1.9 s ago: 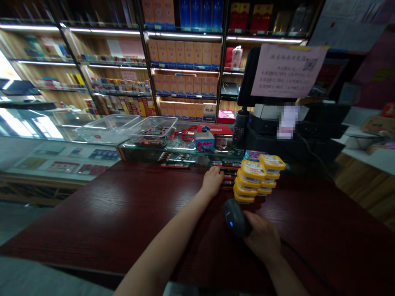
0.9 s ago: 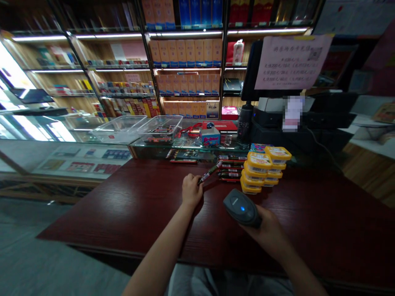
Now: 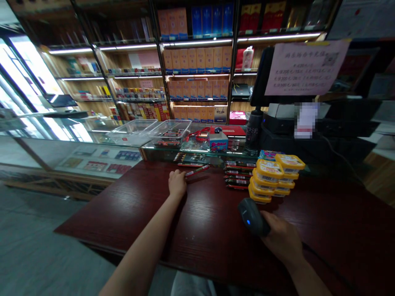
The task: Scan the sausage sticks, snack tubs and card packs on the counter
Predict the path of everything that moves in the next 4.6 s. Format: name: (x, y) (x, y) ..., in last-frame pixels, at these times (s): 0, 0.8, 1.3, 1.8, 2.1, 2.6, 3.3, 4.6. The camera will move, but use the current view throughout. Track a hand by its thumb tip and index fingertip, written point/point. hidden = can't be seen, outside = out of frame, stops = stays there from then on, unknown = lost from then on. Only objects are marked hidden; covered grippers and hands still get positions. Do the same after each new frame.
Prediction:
wrapped sausage stick: hidden hidden (239, 175) (237, 178) (218, 177) (216, 179) (211, 175) (190, 169)
left hand: (185, 178)/(188, 176) (198, 175)/(197, 167) (232, 184)/(235, 180) (223, 182)/(226, 180) (208, 189)/(209, 185) (208, 190)/(208, 188) (198, 184)/(200, 181) (209, 177)/(212, 169)
right hand: (265, 225)/(258, 216) (263, 223)/(256, 215) (264, 224)/(258, 215) (266, 227)/(257, 215) (262, 229)/(255, 217) (251, 235)/(247, 223) (266, 225)/(259, 214) (265, 225)/(257, 216)

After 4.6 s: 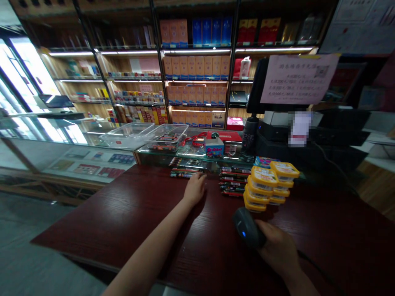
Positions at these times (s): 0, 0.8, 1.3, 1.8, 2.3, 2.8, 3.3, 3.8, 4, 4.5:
wrapped sausage stick: hidden (235, 173) (217, 179) (217, 183) (213, 181) (186, 183) (187, 180) stops
left hand: (205, 184)/(207, 176) (221, 177)/(223, 177) (207, 190)/(208, 183) (207, 192)/(209, 188) (202, 189)/(205, 182) (174, 183)/(178, 178) (188, 181)/(189, 179) (218, 181)/(221, 177) (226, 181)/(228, 179) (220, 184)/(222, 181)
right hand: (261, 237)/(252, 227) (261, 238)/(253, 226) (256, 242)/(248, 230) (240, 238)/(239, 227) (258, 236)/(253, 224) stops

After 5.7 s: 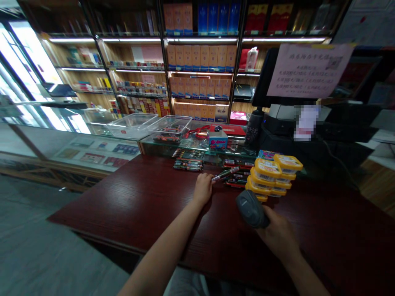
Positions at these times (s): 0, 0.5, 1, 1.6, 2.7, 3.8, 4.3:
wrapped sausage stick: (225, 173) (191, 172) (190, 171) (187, 170) stops
wrapped sausage stick: hidden hidden hidden hidden (220, 168) (212, 168) (187, 175)
left hand: (213, 181)/(214, 179) (179, 171)/(183, 170) (193, 177)/(196, 170) (219, 183)/(221, 181) (213, 174)/(215, 175) (204, 171)/(203, 169) (177, 174)/(180, 169)

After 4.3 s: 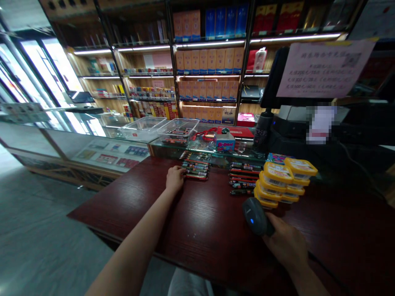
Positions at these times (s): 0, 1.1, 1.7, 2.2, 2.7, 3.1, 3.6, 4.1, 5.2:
dark gray barcode scanner: (257, 217) (259, 218) (260, 217) (267, 208) (262, 212) (261, 216) stops
wrapped sausage stick: hidden (251, 181) (246, 178) (243, 177) (243, 177) (221, 175) (200, 181) (198, 179) (193, 179)
left hand: (184, 175)/(187, 171) (238, 187)/(241, 183) (230, 182)/(234, 178) (228, 186)/(231, 184) (228, 185)/(233, 178) (209, 177)/(213, 172) (193, 183)/(196, 176) (189, 180)/(194, 177) (223, 183)/(225, 184)
right hand: (267, 226)/(262, 216) (269, 228)/(264, 219) (269, 227)/(264, 218) (262, 217)/(261, 211) (267, 223)/(266, 216) (271, 226)/(268, 217) stops

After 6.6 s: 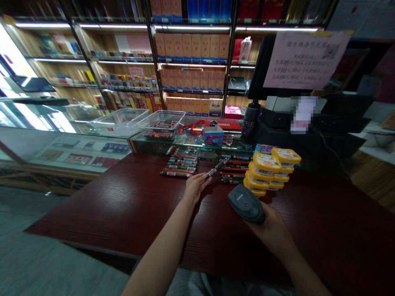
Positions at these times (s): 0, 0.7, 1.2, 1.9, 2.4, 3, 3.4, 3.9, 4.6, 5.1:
dark gray barcode scanner: (246, 204) (247, 210) (247, 211) (246, 211) (246, 212) (246, 210) (244, 206) (254, 198) (248, 206) (247, 206)
wrapped sausage stick: (217, 169) (189, 176) (181, 184) (176, 179) stops
wrapped sausage stick: (232, 181) (232, 181) (232, 181) (232, 181) (232, 181) (223, 177) (216, 173) (216, 172) (212, 173) (174, 185)
left hand: (207, 175)/(206, 174) (172, 163)/(173, 171) (179, 185)/(183, 178) (204, 186)/(208, 183) (219, 184)/(222, 179) (207, 175)/(208, 177) (206, 172)/(205, 179) (206, 172)/(205, 178) (199, 167)/(198, 174) (157, 175)/(157, 179)
right hand: (246, 216)/(243, 204) (257, 217)/(252, 207) (258, 219)/(251, 208) (257, 219)/(251, 209) (256, 220)/(249, 210) (255, 219)/(249, 210) (245, 219)/(241, 208) (249, 207)/(249, 198) (256, 215)/(253, 205) (253, 214)/(252, 207)

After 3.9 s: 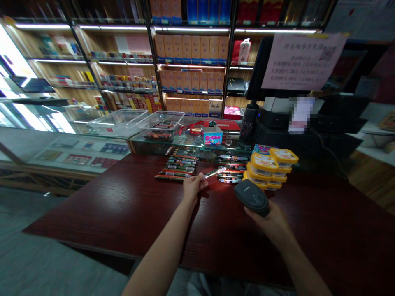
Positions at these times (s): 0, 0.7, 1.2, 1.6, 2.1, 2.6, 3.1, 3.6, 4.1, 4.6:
dark gray barcode scanner: (252, 198) (246, 206) (245, 206) (246, 208) (246, 208) (246, 208) (245, 208) (248, 203) (244, 207) (247, 208)
wrapped sausage stick: (214, 173) (211, 173) (172, 185) (177, 187) (175, 185) (171, 182) stops
wrapped sausage stick: (230, 180) (230, 180) (230, 180) (230, 180) (230, 180) (234, 182) (222, 183) (216, 173) stops
left hand: (204, 172)/(204, 178) (198, 168)/(197, 174) (156, 175)/(156, 179) (175, 187)/(178, 182) (185, 186)/(187, 180) (232, 187)/(229, 180) (209, 179)/(209, 181) (207, 175)/(207, 180) (207, 176)/(207, 180) (210, 176)/(207, 178)
right hand: (247, 207)/(247, 198) (254, 215)/(251, 205) (251, 214)/(250, 208) (253, 215)/(251, 208) (255, 216)/(252, 208) (256, 216)/(252, 208) (255, 217)/(251, 209) (248, 214)/(246, 205) (239, 219)/(237, 210) (254, 216)/(251, 207)

